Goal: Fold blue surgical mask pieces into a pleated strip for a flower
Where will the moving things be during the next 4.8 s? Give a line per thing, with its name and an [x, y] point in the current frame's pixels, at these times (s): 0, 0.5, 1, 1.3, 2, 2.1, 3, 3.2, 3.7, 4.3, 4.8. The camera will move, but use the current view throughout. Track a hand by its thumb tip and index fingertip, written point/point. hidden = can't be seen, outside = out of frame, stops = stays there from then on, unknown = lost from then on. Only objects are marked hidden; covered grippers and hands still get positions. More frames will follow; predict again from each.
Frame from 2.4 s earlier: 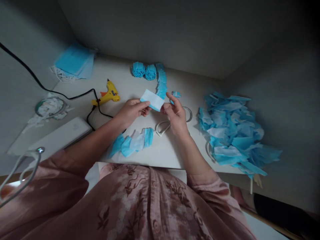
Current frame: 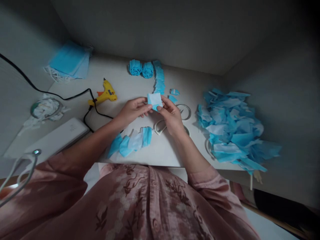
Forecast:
small blue and white mask piece: [155, 101] [155, 104] [155, 105] [154, 113] [156, 109] [156, 110] [155, 114] [154, 115] [152, 111] [154, 110] [156, 107]
left hand: [154, 106]/[154, 105] [153, 109]/[148, 111] [152, 108]/[149, 114] [153, 112]/[149, 118] [152, 111]/[149, 117] [152, 112]/[150, 118] [154, 111]/[150, 117] [153, 110]/[150, 116] [151, 106]/[151, 110] stops
right hand: [157, 107]/[157, 96] [152, 110]/[153, 106] [154, 107]/[155, 101] [156, 107]/[156, 106] [153, 110]/[154, 99] [153, 110]/[154, 105] [160, 111]/[154, 112] [159, 112]/[153, 113] [158, 103]/[154, 107] [151, 110]/[152, 113] [155, 108]/[159, 114]

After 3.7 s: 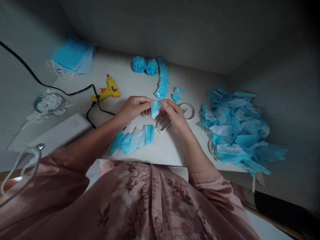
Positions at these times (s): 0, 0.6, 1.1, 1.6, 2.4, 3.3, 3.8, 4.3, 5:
small blue and white mask piece: [156, 109] [158, 108] [160, 105] [159, 106] [156, 99] [157, 101] [157, 103] [156, 104] [157, 112]
left hand: [155, 104]/[154, 108] [153, 104]/[153, 109] [156, 102]/[154, 109] [159, 108]/[154, 111] [154, 103]/[149, 107] [158, 105]/[152, 109] [157, 108]/[152, 111] [157, 109]/[152, 112] [156, 116]/[151, 118]
right hand: [162, 101]/[158, 106] [156, 108]/[156, 111] [159, 106]/[162, 112] [158, 106]/[165, 114] [157, 109]/[155, 108] [159, 106]/[158, 96] [157, 108]/[156, 105] [156, 108]/[155, 106] [156, 108]/[158, 108]

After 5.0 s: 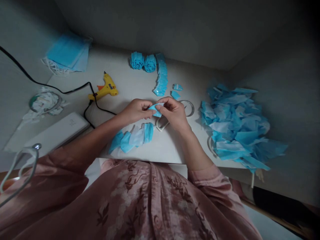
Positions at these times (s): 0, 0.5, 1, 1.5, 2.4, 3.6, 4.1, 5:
small blue and white mask piece: [156, 109] [155, 108] [156, 105] [155, 109] [157, 105] [155, 102] [155, 104] [153, 105]
left hand: [155, 113]/[150, 116] [155, 109]/[151, 113] [155, 108]/[151, 112] [154, 113]/[150, 115] [158, 104]/[154, 110] [154, 105]/[152, 108] [155, 106]/[152, 108] [152, 100]/[150, 104]
right hand: [154, 105]/[156, 105] [160, 104]/[154, 104] [161, 102]/[157, 94] [156, 106]/[154, 95] [163, 105]/[150, 97] [158, 103]/[157, 94] [158, 103]/[157, 95] [157, 104]/[155, 97]

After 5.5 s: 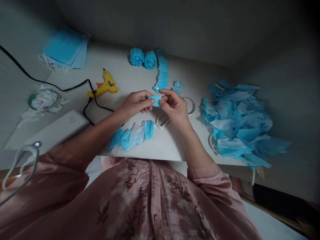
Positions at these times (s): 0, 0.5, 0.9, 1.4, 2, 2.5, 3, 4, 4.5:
small blue and white mask piece: [155, 101] [153, 103] [151, 98] [151, 96] [152, 98] [156, 103] [156, 105] [157, 110] [157, 109]
left hand: [155, 101]/[153, 103] [153, 104]/[151, 105] [152, 100]/[149, 102] [151, 99]/[150, 100] [152, 98]/[150, 101] [156, 106]/[154, 107] [156, 106]/[153, 108] [157, 110]/[157, 112] [158, 110]/[158, 111]
right hand: [158, 100]/[157, 92] [156, 101]/[155, 93] [202, 76]/[193, 73] [183, 105]/[180, 101] [178, 103]/[176, 102] [180, 98]/[177, 99] [176, 97]/[173, 100] [162, 109]/[159, 107] [161, 110]/[159, 108]

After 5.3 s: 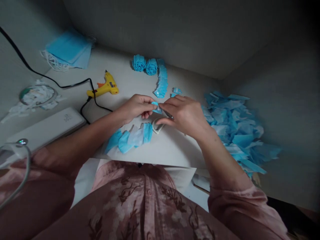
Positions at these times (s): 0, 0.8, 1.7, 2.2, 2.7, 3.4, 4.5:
small blue and white mask piece: [157, 108] [162, 107] [164, 106] [162, 108] [158, 104] [157, 102] [160, 107]
right hand: [157, 118]/[161, 108] [164, 106]/[160, 95] [161, 107]/[160, 93] [164, 105]/[162, 93] [181, 94]/[173, 90] [168, 108]/[165, 108] [170, 104]/[164, 104]

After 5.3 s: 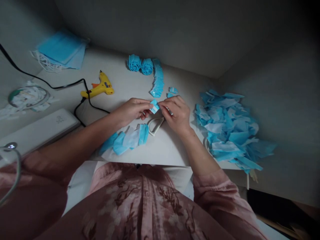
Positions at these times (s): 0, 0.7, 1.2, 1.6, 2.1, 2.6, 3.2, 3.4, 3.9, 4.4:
left hand: [155, 107]/[153, 110] [155, 106]/[151, 109] [158, 109]/[153, 111] [154, 108]/[150, 110] [156, 109]/[154, 109] [152, 104]/[150, 105] [154, 105]/[150, 106] [152, 101]/[151, 107] [151, 105]/[148, 107] [152, 107]/[148, 108]
right hand: [161, 106]/[156, 106] [167, 98]/[161, 91] [157, 106]/[157, 92] [166, 99]/[161, 91] [164, 100]/[163, 91] [158, 105]/[156, 93] [157, 106]/[157, 93] [157, 107]/[156, 93] [160, 104]/[157, 94] [157, 106]/[155, 96]

